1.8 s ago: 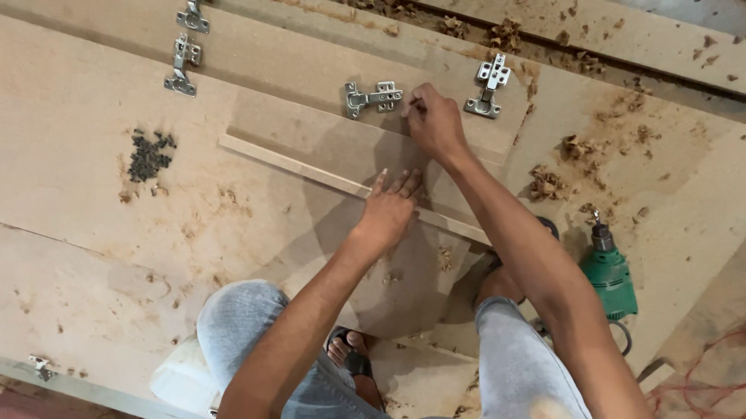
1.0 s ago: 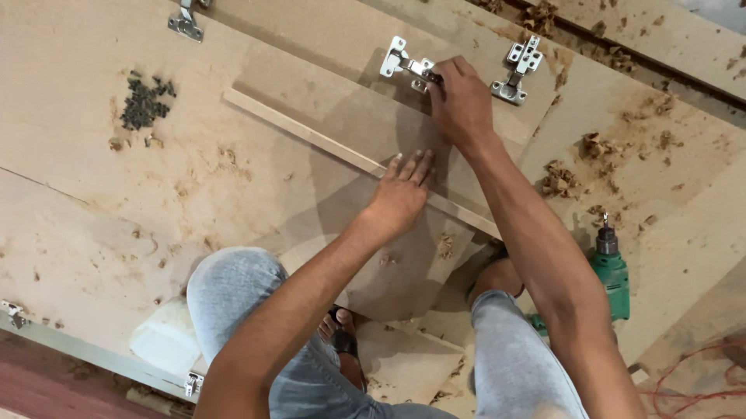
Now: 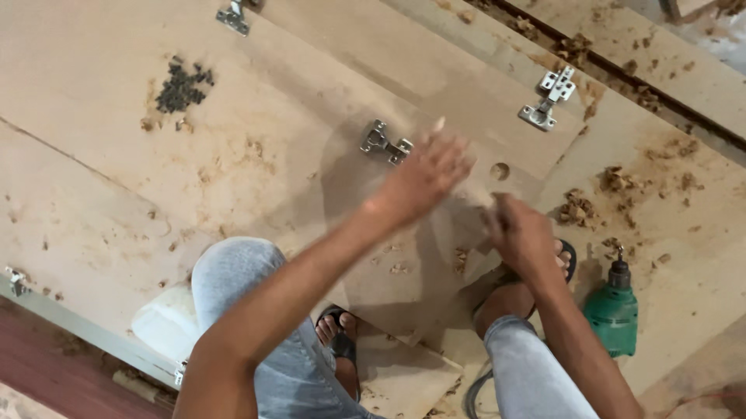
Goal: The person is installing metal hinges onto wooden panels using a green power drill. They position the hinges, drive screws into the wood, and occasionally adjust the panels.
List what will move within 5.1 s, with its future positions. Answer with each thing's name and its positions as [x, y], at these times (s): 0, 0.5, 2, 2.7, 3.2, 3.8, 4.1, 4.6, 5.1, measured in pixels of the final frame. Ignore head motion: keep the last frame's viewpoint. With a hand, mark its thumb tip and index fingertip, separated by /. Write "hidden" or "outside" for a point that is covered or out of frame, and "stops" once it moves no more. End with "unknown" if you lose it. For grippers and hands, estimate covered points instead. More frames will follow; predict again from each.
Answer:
long wooden strip: [449, 157] [476, 72] [394, 43] [400, 46] stops
metal cabinet hinge: [235, 14] outside [235, 16] stops
green power drill: [613, 314] [613, 314] [613, 314] [613, 314] [610, 322] [738, 272] outside [718, 55] [709, 50]
left hand: [441, 166]/[452, 150] outside [388, 63]/[365, 28] [410, 73]/[389, 35] [533, 143]/[550, 121] [532, 138]/[546, 122] [533, 144]/[544, 126] [526, 141]/[543, 123] [525, 140]/[542, 124]
right hand: [485, 213]/[494, 195] [545, 199]/[562, 187] [534, 151]/[561, 136] [648, 339]/[678, 352] [597, 344]/[600, 356] [706, 314]/outside [737, 177]/outside [710, 107]/outside [701, 106]/outside

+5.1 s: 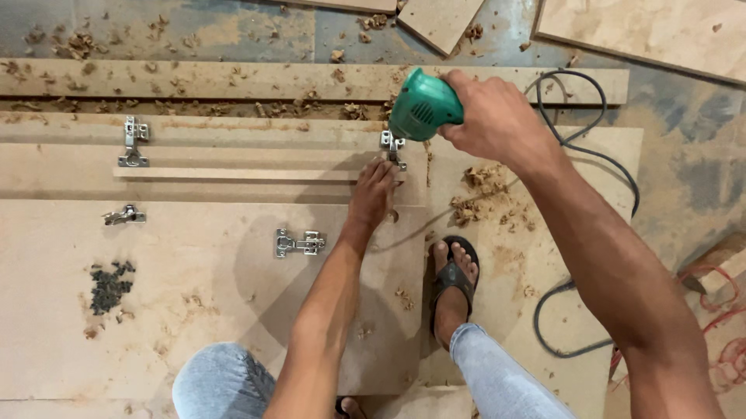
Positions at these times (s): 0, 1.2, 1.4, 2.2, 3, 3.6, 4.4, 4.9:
green power drill: [422, 106] [435, 99] [427, 114] [308, 251] [311, 236] [305, 238] [504, 197] [499, 190]
left hand: [392, 185]/[396, 169] [393, 185]/[395, 169] [397, 186]/[393, 165] [320, 238]/[270, 231] [317, 231]/[269, 224] [315, 231]/[269, 225] [298, 253]/[269, 249] [288, 260]/[256, 256]
right hand: [446, 133]/[448, 86] [452, 131]/[454, 72] [448, 147]/[448, 85] [341, 277]/[306, 228] [341, 262]/[317, 207] [335, 263]/[308, 211] [513, 227]/[532, 193] [514, 218]/[532, 171]

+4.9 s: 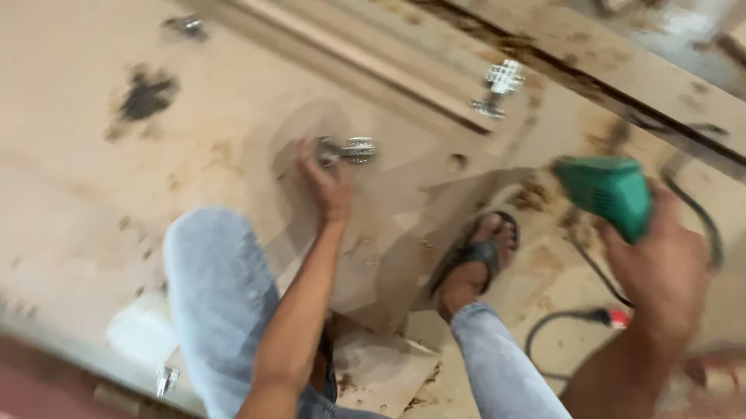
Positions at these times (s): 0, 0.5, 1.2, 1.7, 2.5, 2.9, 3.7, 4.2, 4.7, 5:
green power drill: [606, 192] [614, 199] [626, 210] [631, 228] [604, 217] [613, 220] [612, 181] [600, 141] [587, 118] [584, 113]
small black screw: hidden hidden hidden [462, 132] [491, 128] [522, 135] [535, 112] [525, 100] hidden hidden
left hand: [336, 157]/[308, 137] [181, 91]/[166, 83] [187, 76]/[178, 74] [456, 124]/[462, 131] [487, 115]/[486, 132] [485, 114]/[475, 110] [471, 129]/[494, 116] [471, 126]/[499, 111] [478, 126]/[507, 112] [475, 125]/[507, 112]

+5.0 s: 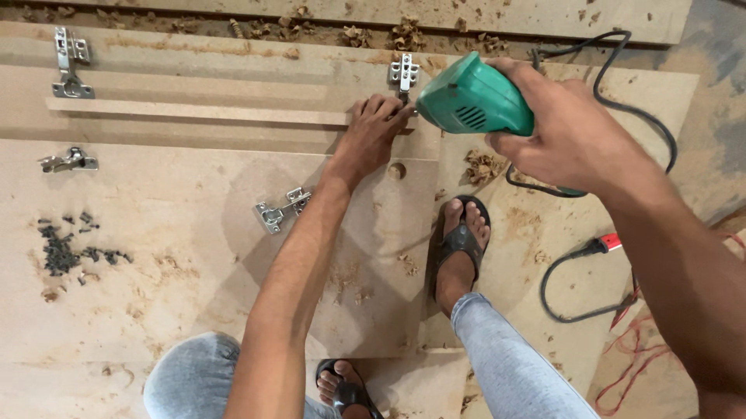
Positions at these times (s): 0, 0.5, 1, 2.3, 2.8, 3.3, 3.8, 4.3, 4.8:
green power drill: [472, 99] [467, 100] [454, 107] [447, 114] [491, 119] [490, 126] [476, 152] [485, 170] [512, 153]
small black screw: hidden hidden hidden hidden hidden hidden hidden [354, 122] [379, 122]
left hand: [391, 131]/[414, 107] [391, 129]/[411, 108] [388, 134]/[403, 119] [389, 132]/[402, 120] [259, 175]/[238, 160] [113, 221]/[104, 227] [261, 157]/[266, 150] [338, 122]/[347, 120] [377, 121]/[380, 114]
right hand: [495, 140]/[492, 61] [493, 140]/[488, 60] [486, 156]/[475, 75] [493, 152]/[470, 83] [512, 180]/[515, 161] [502, 184]/[509, 177] [496, 206]/[497, 192] [509, 223]/[505, 194] [538, 205]/[536, 169]

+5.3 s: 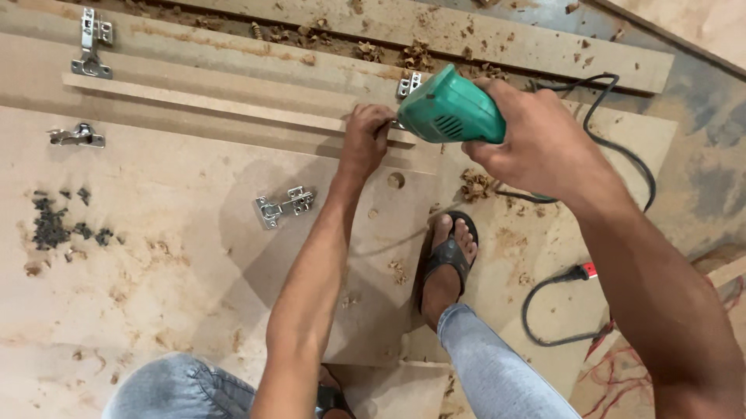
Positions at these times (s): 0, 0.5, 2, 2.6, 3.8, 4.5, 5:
green power drill: [449, 111] [512, 115] [452, 119] [454, 112] [425, 110] [560, 184] [544, 213]
small black screw: [404, 113] [429, 92] hidden hidden hidden hidden hidden
left hand: [387, 122]/[393, 117] [396, 147]/[376, 88] [395, 143]/[392, 110] [399, 144]/[389, 103] [396, 141]/[376, 90] [381, 136]/[376, 108] [315, 126]/[321, 112]
right hand: [470, 149]/[474, 97] [540, 162]/[552, 90] [476, 160]/[485, 91] [476, 155]/[484, 85] [454, 138]/[442, 76] [556, 220]/[563, 205] [533, 206]/[559, 187]

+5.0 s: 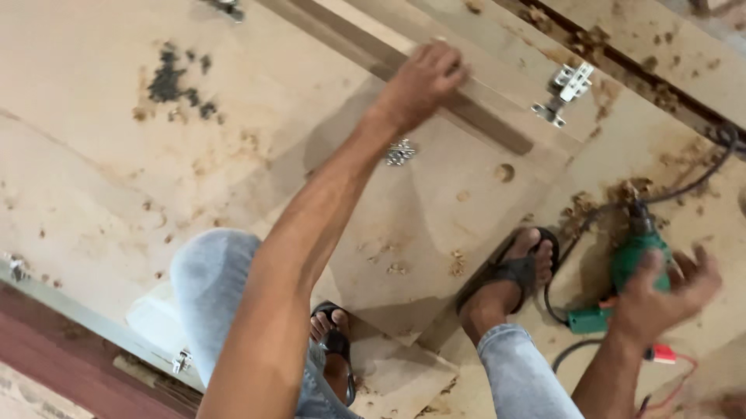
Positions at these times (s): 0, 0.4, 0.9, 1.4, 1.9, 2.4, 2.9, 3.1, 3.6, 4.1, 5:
long wooden strip: [396, 41] [390, 78] [537, 31] [552, 53] [361, 98] [349, 101] [363, 100] [363, 100] [363, 114] [360, 112] [364, 99]
metal cabinet hinge: [397, 152] [397, 152] [397, 152] [397, 152] [383, 172] [379, 175] [438, 178] [512, 184] [514, 163] [514, 156] [514, 156]
metal cabinet hinge: [225, 7] [225, 7] [225, 7] outside outside stops
left hand: [446, 81]/[462, 69] [438, 131]/[457, 117] [271, 11]/[197, 3] [281, 3]/outside [394, 190]/[383, 164] [379, 147]/[350, 123] [435, 191]/[426, 176] [502, 199]/[497, 176] [457, 189]/[454, 164] [480, 193]/[477, 159] [367, 115]/[329, 90]
right hand: [643, 260]/[687, 253] [512, 199]/[531, 180] [554, 194]/[564, 202] [572, 206]/[582, 210] [507, 196]/[510, 174] [479, 193]/[499, 157] [514, 195]/[524, 173] [523, 186]/[524, 166] [540, 146]/[531, 139] [538, 154]/[556, 133] [500, 198]/[518, 192]

